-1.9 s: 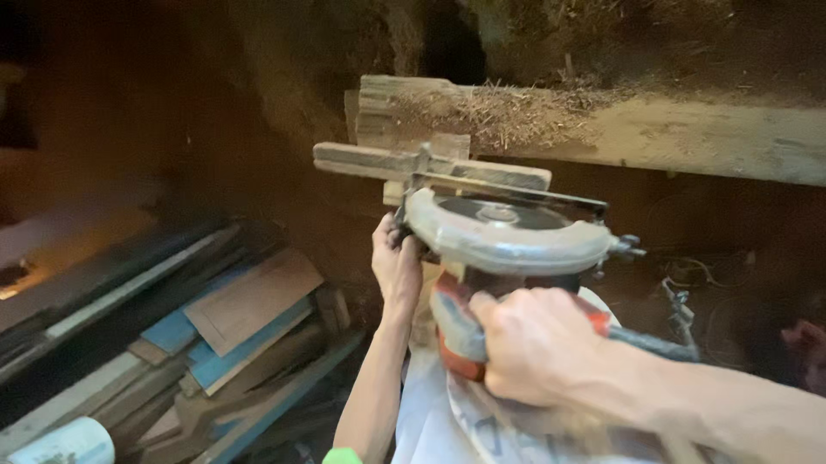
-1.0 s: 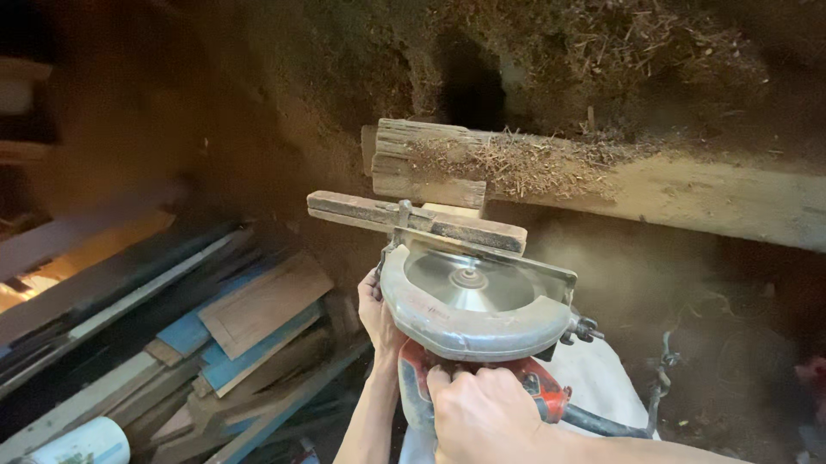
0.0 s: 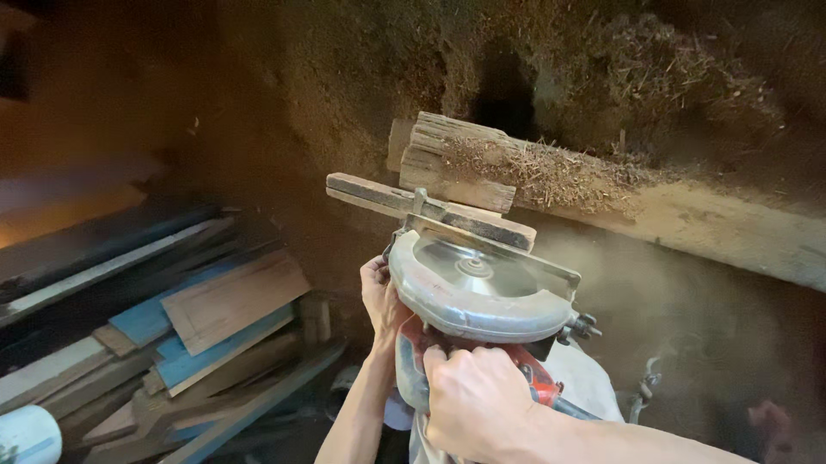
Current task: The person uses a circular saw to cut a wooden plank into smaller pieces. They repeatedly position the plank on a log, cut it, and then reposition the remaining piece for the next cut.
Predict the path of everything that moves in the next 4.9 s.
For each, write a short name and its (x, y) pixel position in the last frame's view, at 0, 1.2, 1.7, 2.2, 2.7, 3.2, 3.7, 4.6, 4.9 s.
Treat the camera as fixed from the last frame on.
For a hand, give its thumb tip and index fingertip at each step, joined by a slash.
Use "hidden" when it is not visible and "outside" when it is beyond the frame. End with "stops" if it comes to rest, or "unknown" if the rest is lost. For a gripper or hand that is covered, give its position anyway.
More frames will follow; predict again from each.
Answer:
red and silver circular saw: (475, 309) (454, 287) (551, 352) (691, 390) (500, 360) (469, 354) (455, 347) (435, 319) (480, 356)
T-shaped saw guide fence with wooden bar: (423, 210) (401, 207) (425, 248) (662, 250) (446, 259) (419, 247) (410, 245) (371, 239) (383, 263)
left hand: (403, 262)/(390, 258) (375, 257)/(359, 254) (374, 324)/(347, 288) (419, 324)/(408, 304) (427, 313)/(417, 287) (407, 300)/(391, 281) (397, 293)/(380, 277) (357, 284)/(343, 276) (381, 319)/(354, 303)
right hand: (444, 407)/(447, 373) (444, 391)/(441, 360) (589, 456)/(566, 409) (668, 456)/(697, 428) outside/(473, 423) (447, 458)/(442, 416) (417, 455)/(429, 413) (449, 419)/(434, 389) (516, 459)/(486, 412)

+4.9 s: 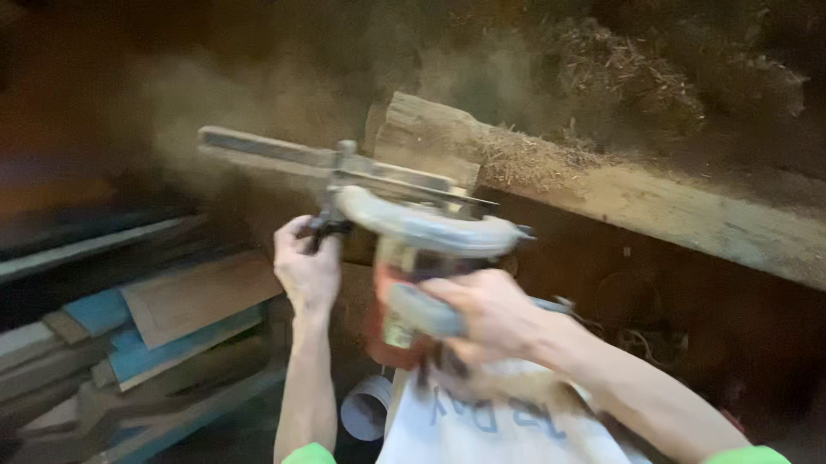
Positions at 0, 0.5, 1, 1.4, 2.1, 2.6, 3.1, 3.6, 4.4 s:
red and silver circular saw: (423, 258) (693, 310) (628, 394) (635, 388) (776, 347) (653, 205) (584, 188) (603, 207) (678, 311)
T-shaped saw guide fence with wooden bar: (333, 161) (712, 210) (709, 357) (723, 367) outside (680, 155) (548, 173) (642, 172) (795, 270)
light wooden plank with slotted end: (439, 192) (463, 194) (539, 224) (646, 146) (676, 151) (638, 214) stops
left hand: (334, 234)/(310, 220) (445, 211)/(445, 172) (565, 242)/(539, 197) outside (494, 150)/(452, 126) (585, 232)/(572, 222) (571, 279)/(563, 272) (584, 261)/(573, 251) (677, 297)/(644, 298)
right hand: (451, 338)/(424, 294) (678, 380)/(700, 352) (647, 429)/(659, 420) (656, 413)/(664, 421) (799, 402)/outside (713, 293)/(702, 258) (649, 255)/(636, 226) (664, 288)/(638, 262) outside/(799, 429)

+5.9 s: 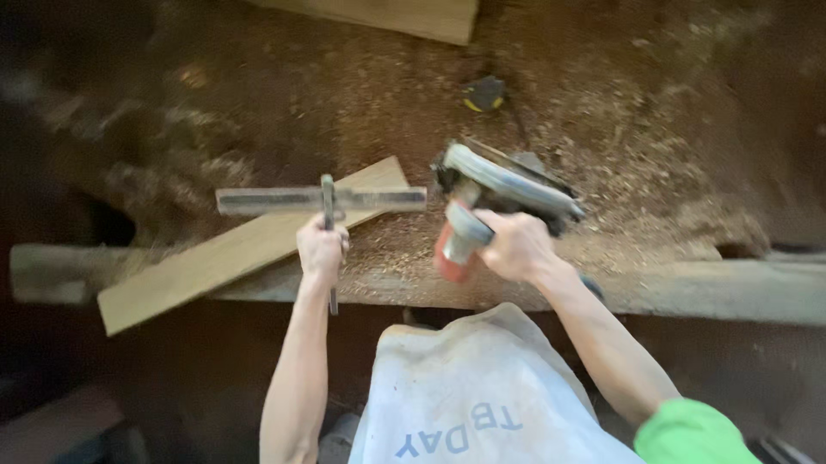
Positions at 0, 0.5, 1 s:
red and silver circular saw: (493, 202) (443, 166) (443, 166)
T-shaped saw guide fence with wooden bar: (325, 200) (322, 126) (281, 86)
left hand: (333, 234)/(342, 217) (325, 153)/(330, 144) (309, 178)/(312, 155)
right hand: (487, 245)/(470, 218) (513, 260)/(532, 246) (422, 322)/(426, 327)

